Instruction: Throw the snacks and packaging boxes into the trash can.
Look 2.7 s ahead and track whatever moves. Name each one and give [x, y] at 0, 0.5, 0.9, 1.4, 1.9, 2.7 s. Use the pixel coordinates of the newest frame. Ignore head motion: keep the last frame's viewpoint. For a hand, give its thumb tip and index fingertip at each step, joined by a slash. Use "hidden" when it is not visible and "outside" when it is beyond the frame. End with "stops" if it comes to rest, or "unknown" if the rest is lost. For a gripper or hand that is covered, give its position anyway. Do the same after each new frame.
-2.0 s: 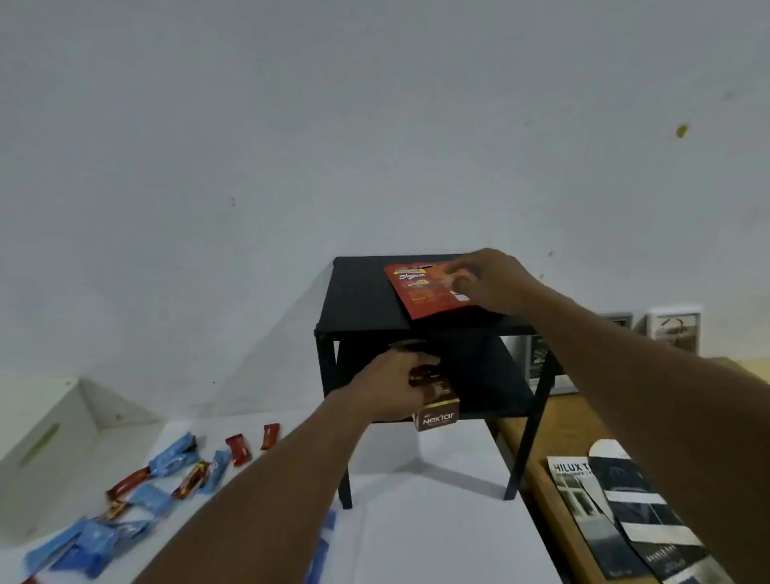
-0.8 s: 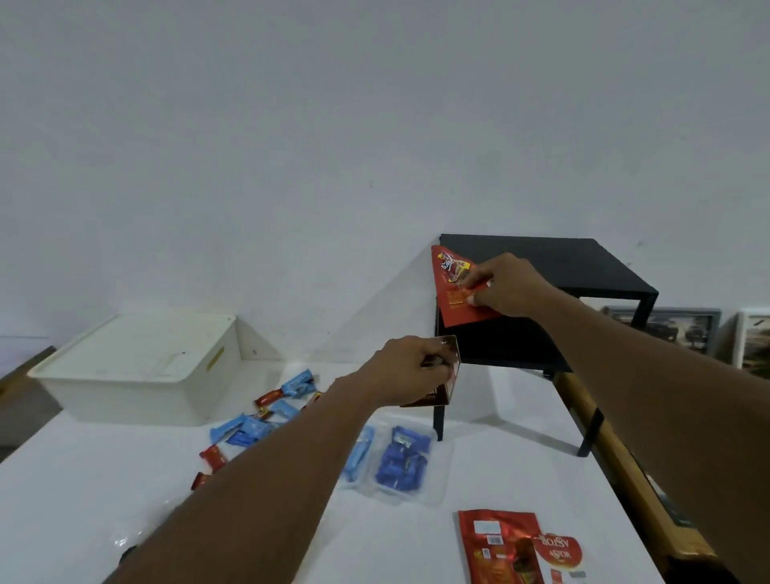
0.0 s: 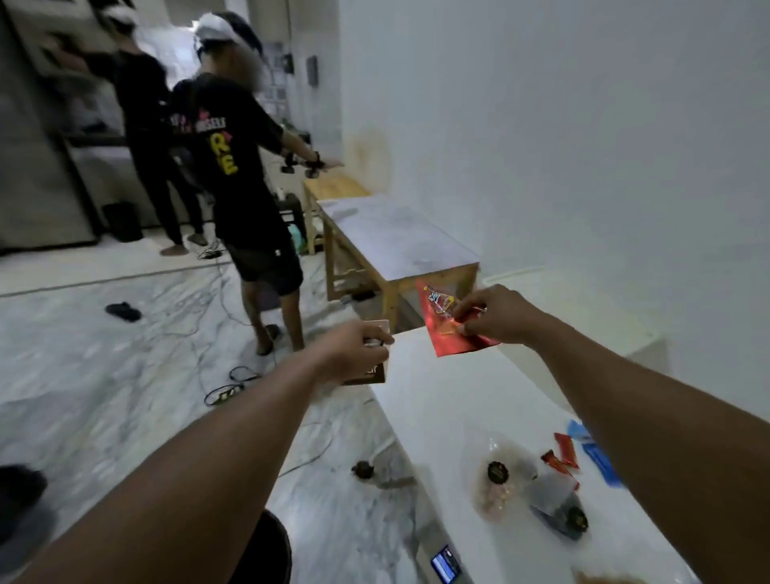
red snack pouch: [450, 325] [262, 441] [237, 548] [212, 557] [218, 519] hidden
small brown Nextar box: [371, 356] [211, 520] outside outside outside hidden
left hand: [385, 350]/[396, 342] [213, 482]/[222, 466] [206, 570]/[210, 564] [207, 578]/[207, 567] [255, 470]/[260, 458] outside/[759, 580]
right hand: [460, 332]/[452, 319] [279, 444]/[272, 439] [248, 555]/[245, 555] [239, 556]/[237, 558] [288, 465]/[288, 462] outside

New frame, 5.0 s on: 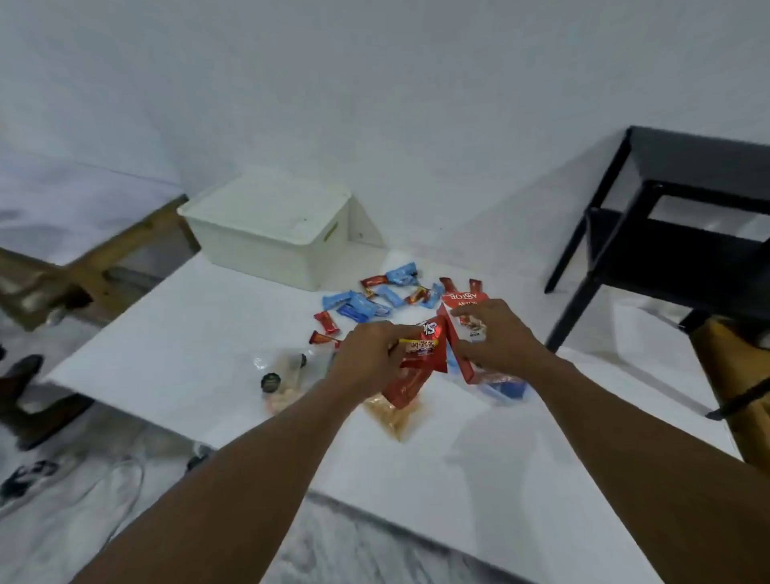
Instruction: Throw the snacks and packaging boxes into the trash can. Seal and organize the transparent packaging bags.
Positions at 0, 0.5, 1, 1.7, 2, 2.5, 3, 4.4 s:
red-orange snack pouch: [416, 359] [182, 383] outside outside outside outside hidden hidden
red and white Astor box: [473, 337] [193, 334] outside outside hidden hidden hidden hidden
clear bag of pale pink snacks: [280, 387] [280, 387] [280, 387] [280, 387] [280, 387] [280, 387] [280, 387] [307, 313]
left hand: [405, 344]/[420, 326] [113, 383]/[126, 358] outside outside outside [1, 479]/[17, 458] [241, 320]/[244, 309] [295, 287]/[293, 289]
right hand: [450, 345]/[453, 311] [160, 353]/[162, 324] outside outside outside [43, 455]/[40, 446] [288, 314]/[285, 308] [324, 291]/[328, 296]

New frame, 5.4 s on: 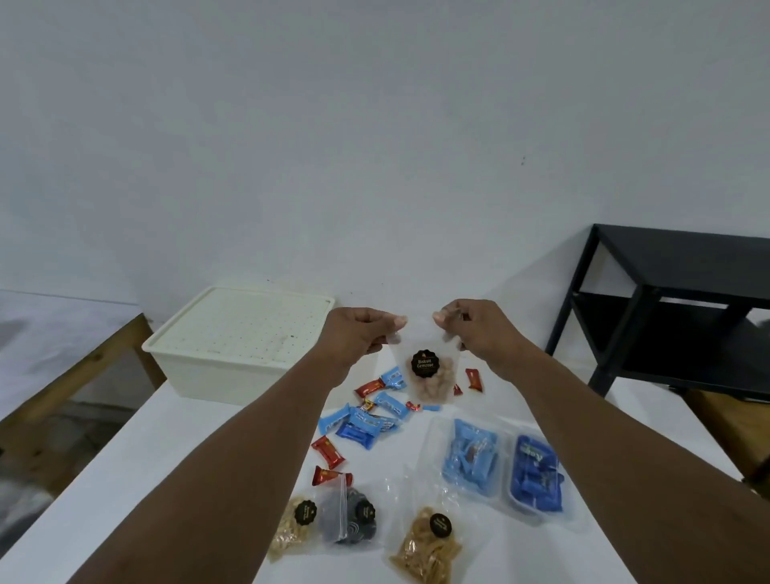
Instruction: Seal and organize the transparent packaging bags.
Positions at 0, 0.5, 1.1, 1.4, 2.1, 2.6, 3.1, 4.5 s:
clear bag of pale pink snacks: [426, 365] [388, 318] [361, 307] [363, 309] [376, 317] [380, 320] [388, 322] [389, 323]
left hand: [404, 320]/[398, 323] [374, 276]/[375, 286] [357, 272]/[356, 279] [361, 272]/[360, 281] [374, 275]/[371, 285] [369, 287]/[364, 292] [381, 296]/[373, 306] [387, 295]/[386, 305]
right hand: [435, 313]/[438, 323] [394, 281]/[399, 291] [361, 271]/[368, 279] [378, 275]/[386, 283] [391, 278]/[392, 284] [399, 283]/[401, 289] [394, 279]/[394, 286] [394, 285]/[396, 283]

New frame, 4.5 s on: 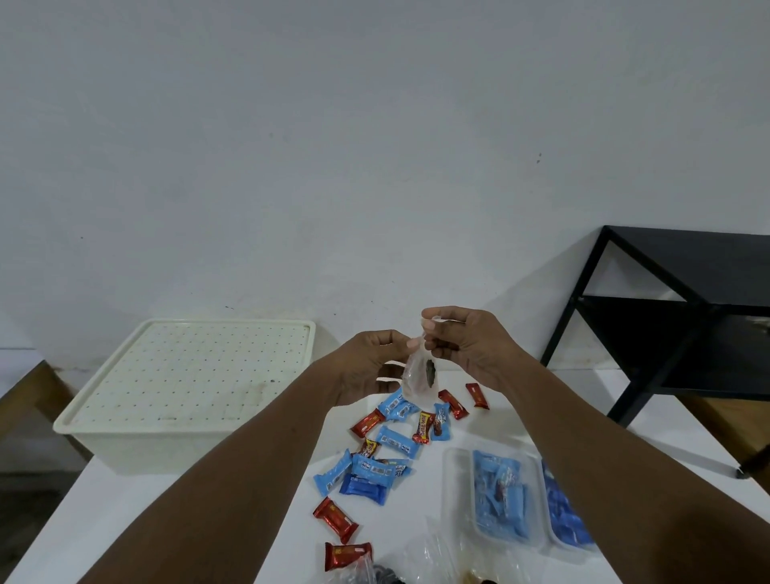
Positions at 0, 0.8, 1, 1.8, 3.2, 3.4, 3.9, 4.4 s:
clear bag of pale pink snacks: [421, 373] [421, 369] [431, 364] [424, 366] [385, 368] stops
clear bag of small yellow snacks: hidden hidden hidden hidden outside outside outside [335, 542]
left hand: [421, 341]/[419, 353] [414, 337]/[409, 353] [411, 344]/[407, 358] [406, 355]/[411, 343] [378, 400]/[373, 391] [378, 469]/[373, 457] [358, 565]/[368, 555] [350, 496]/[343, 500]
right hand: [425, 325]/[421, 318] [427, 328]/[424, 323] [436, 320]/[433, 318] [444, 317]/[451, 322] [405, 381]/[400, 384] [393, 443]/[390, 448] outside [379, 515]/[378, 509]

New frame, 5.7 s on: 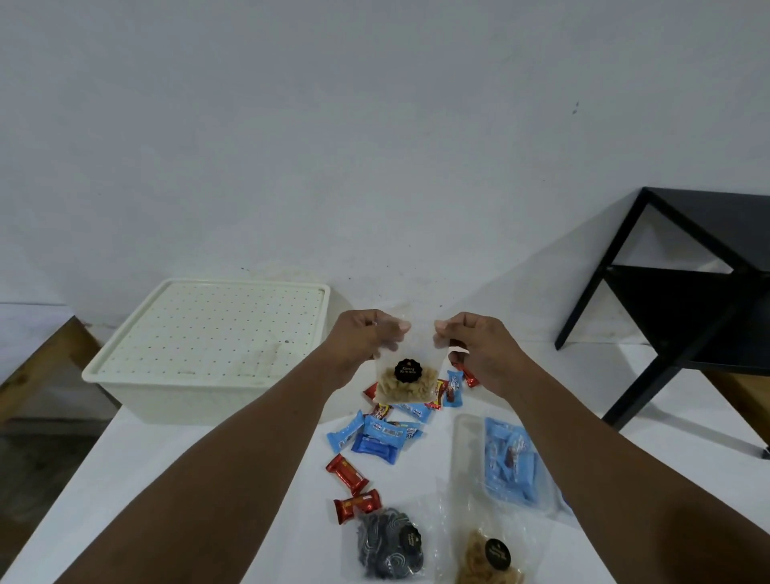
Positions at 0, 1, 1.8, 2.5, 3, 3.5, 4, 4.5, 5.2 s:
clear bag of small yellow snacks: [409, 373] [406, 377] [414, 375] [419, 364] [431, 353] [428, 381] [442, 340] [435, 320] [437, 333]
left hand: [407, 327]/[402, 332] [409, 320]/[406, 337] [429, 355]/[413, 353] [417, 336]/[414, 343] [411, 356]/[425, 362] [413, 370]/[419, 365] [421, 339]/[426, 328] [417, 327]/[420, 311] [433, 439]/[431, 428]
right hand: [435, 325]/[443, 334] [422, 329]/[424, 331] [433, 331]/[431, 329] [435, 325]/[433, 324] [455, 319]/[453, 317] [446, 349]/[448, 350] [457, 335]/[449, 329] [447, 323]/[445, 316] [456, 427]/[452, 428]

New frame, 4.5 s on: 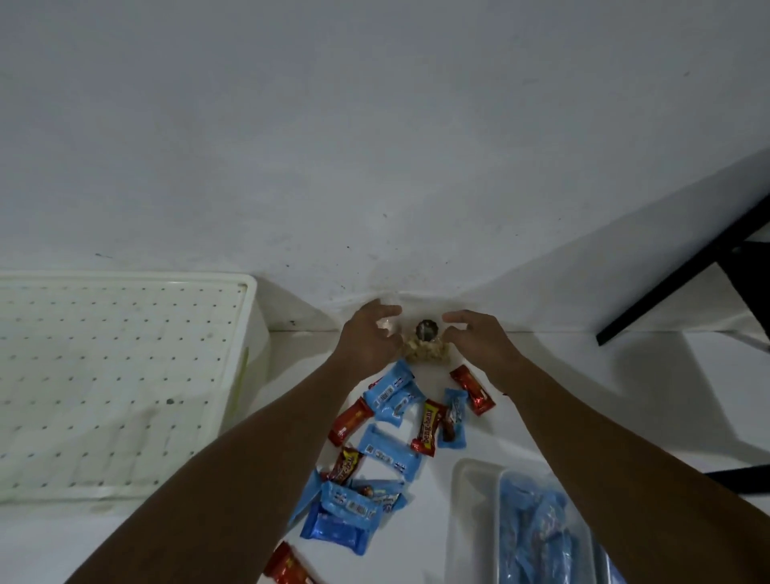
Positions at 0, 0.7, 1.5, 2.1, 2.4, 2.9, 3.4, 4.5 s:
clear bag of small yellow snacks: [425, 336] [426, 391] stops
left hand: [398, 339]/[402, 311] [415, 574]/[414, 536] outside outside [401, 581]/[385, 583] [404, 554]/[399, 568] [397, 569]/[383, 567] [344, 565]/outside
right hand: [444, 332]/[441, 315] [455, 560]/[447, 560] outside outside outside [471, 540]/[475, 548] [447, 567]/outside outside

